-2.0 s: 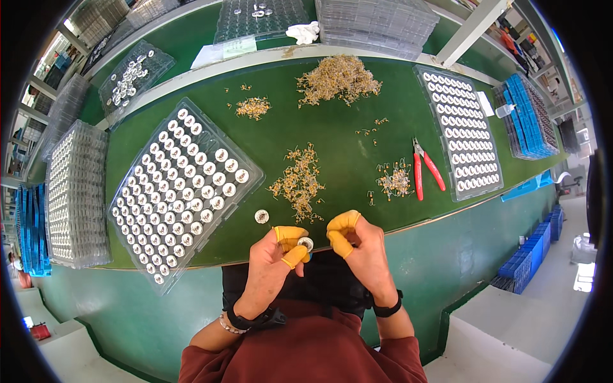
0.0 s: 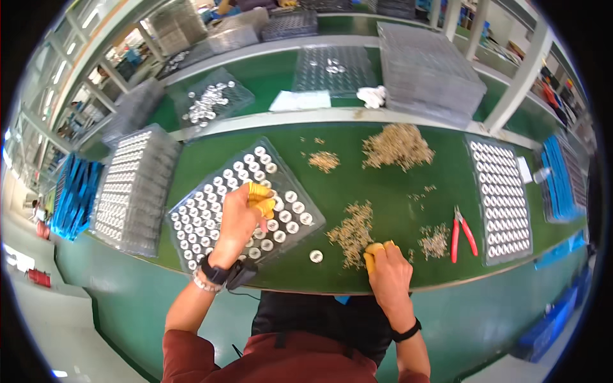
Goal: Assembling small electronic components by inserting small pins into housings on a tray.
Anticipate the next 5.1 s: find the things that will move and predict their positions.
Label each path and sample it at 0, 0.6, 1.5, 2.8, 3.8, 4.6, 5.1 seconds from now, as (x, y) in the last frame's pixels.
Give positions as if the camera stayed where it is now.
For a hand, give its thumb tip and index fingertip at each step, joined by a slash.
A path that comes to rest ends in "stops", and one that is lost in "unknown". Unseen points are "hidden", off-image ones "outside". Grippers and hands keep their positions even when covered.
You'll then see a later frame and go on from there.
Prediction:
round white housing: (269, 194) (280, 185) stops
round white housing: (271, 168) (267, 166) hidden (335, 288) (334, 284) (336, 291) (337, 295)
small yellow component with wire pins: hidden (376, 264) (373, 276) hidden (374, 266) (355, 289) (352, 294)
left hand: (269, 201)/(269, 197) (266, 175)/(265, 171) (277, 198)/(272, 190) (331, 295)/(332, 284) (328, 284)/(337, 275) (349, 293)/(350, 285) (349, 298)/(350, 291)
right hand: (369, 255)/(373, 251) (380, 265)/(379, 256) (375, 273)/(378, 269) (337, 292)/(344, 287) (376, 271)/(381, 267) (359, 290)/(362, 285) (352, 297)/(357, 292)

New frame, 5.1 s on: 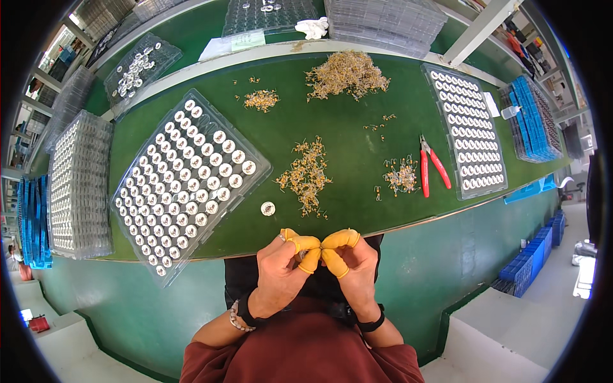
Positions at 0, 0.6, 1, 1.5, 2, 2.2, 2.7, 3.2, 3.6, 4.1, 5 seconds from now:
left hand: (318, 252)/(318, 244) (310, 247)/(314, 241) (313, 245)/(318, 241) (309, 242)/(317, 244) (311, 251)/(312, 236) (312, 252)/(310, 237) (311, 258)/(307, 243) (312, 259)/(310, 244) (309, 257)/(307, 245) (310, 259)/(305, 247) (310, 264)/(307, 253)

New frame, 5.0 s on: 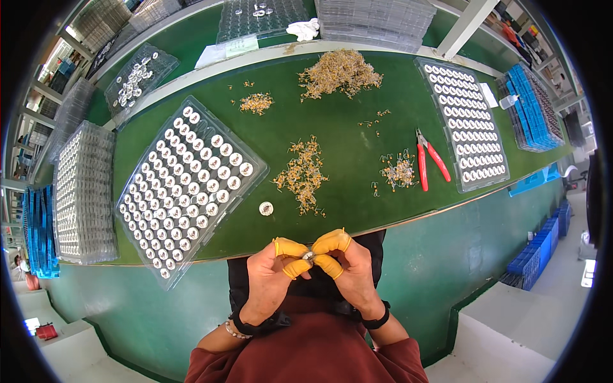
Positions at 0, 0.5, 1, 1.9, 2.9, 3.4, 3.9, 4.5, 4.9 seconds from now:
right hand: (313, 258)/(318, 250) (311, 257)/(316, 250) (304, 259)/(318, 251) (305, 258)/(319, 250) (306, 261)/(318, 254) (306, 262)/(316, 258) (310, 266)/(314, 259) (308, 269)/(312, 259) (305, 269)/(308, 258)

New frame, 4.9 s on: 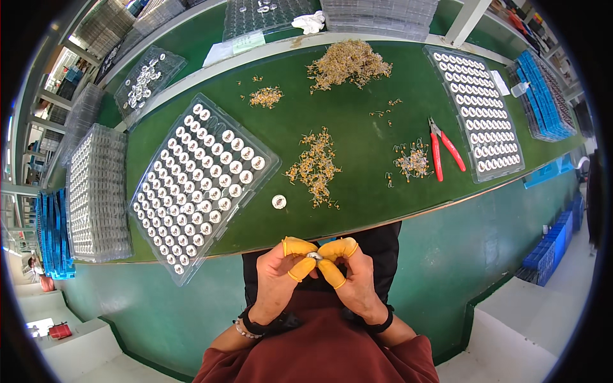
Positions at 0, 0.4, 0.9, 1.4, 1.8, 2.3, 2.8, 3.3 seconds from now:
round white housing: (314, 256) (312, 258) (313, 262) (314, 267) stops
left hand: (313, 260)/(314, 249) (313, 260)/(313, 252) (316, 270)/(316, 260) (321, 275)/(322, 264) (319, 276)/(315, 266) stops
right hand: (319, 262)/(322, 251) (317, 266)/(320, 258) (320, 277)/(317, 261) (324, 283)/(320, 267) (323, 280)/(325, 262) (323, 269)/(328, 257) stops

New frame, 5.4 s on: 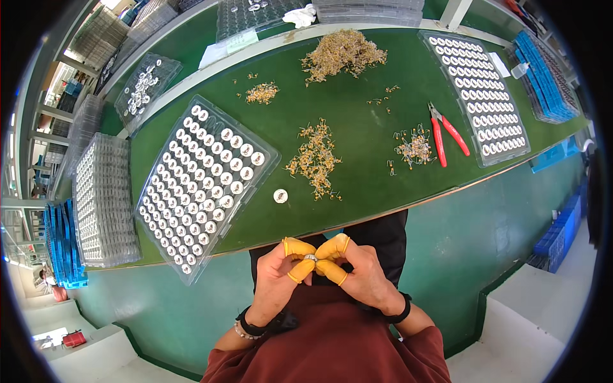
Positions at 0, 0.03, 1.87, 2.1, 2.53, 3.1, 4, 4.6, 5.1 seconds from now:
round white housing: (310, 258) (310, 258) (321, 269) (320, 270) (319, 269) (326, 251) (329, 243) stops
left hand: (312, 263)/(314, 252) (312, 262)/(314, 252) (322, 273)/(321, 264) (322, 275)/(321, 266) (322, 270)/(321, 262) (322, 252)/(325, 247) (318, 243)/(325, 239) stops
right hand: (319, 267)/(321, 255) (318, 267)/(321, 255) (330, 270)/(329, 259) (331, 271)/(331, 258) (327, 268)/(332, 257) (330, 257)/(336, 252) (329, 250)/(336, 249) (328, 255)/(335, 251) (327, 256)/(334, 253)

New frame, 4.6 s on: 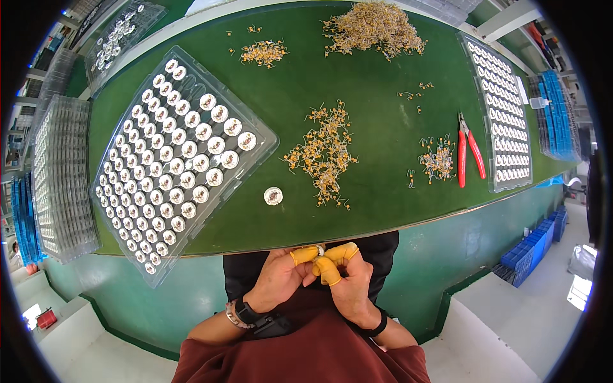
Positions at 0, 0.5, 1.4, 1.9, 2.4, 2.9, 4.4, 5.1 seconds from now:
round white housing: (320, 250) (319, 250) (321, 258) (332, 289) (333, 291) (328, 272) (192, 89) (192, 89)
round white housing: (179, 73) (179, 73) (179, 73) (179, 73) (179, 73) (179, 73) (179, 73) (162, 73)
small yellow component with wire pins: hidden hidden hidden hidden hidden hidden (347, 208) (363, 206)
left hand: (307, 248)/(315, 246) (304, 249)/(314, 246) (307, 254)/(318, 251) (323, 284)/(325, 271) (323, 281)/(321, 269) (319, 257)/(321, 250) (176, 80)/(173, 76) (160, 74)/(157, 71)
right hand: (317, 261)/(325, 256) (316, 262)/(325, 258) (315, 263)/(323, 259) (328, 279)/(335, 269) (325, 273)/(334, 263) (329, 257)/(330, 240) (354, 218)/(353, 207) (365, 211)/(370, 201)

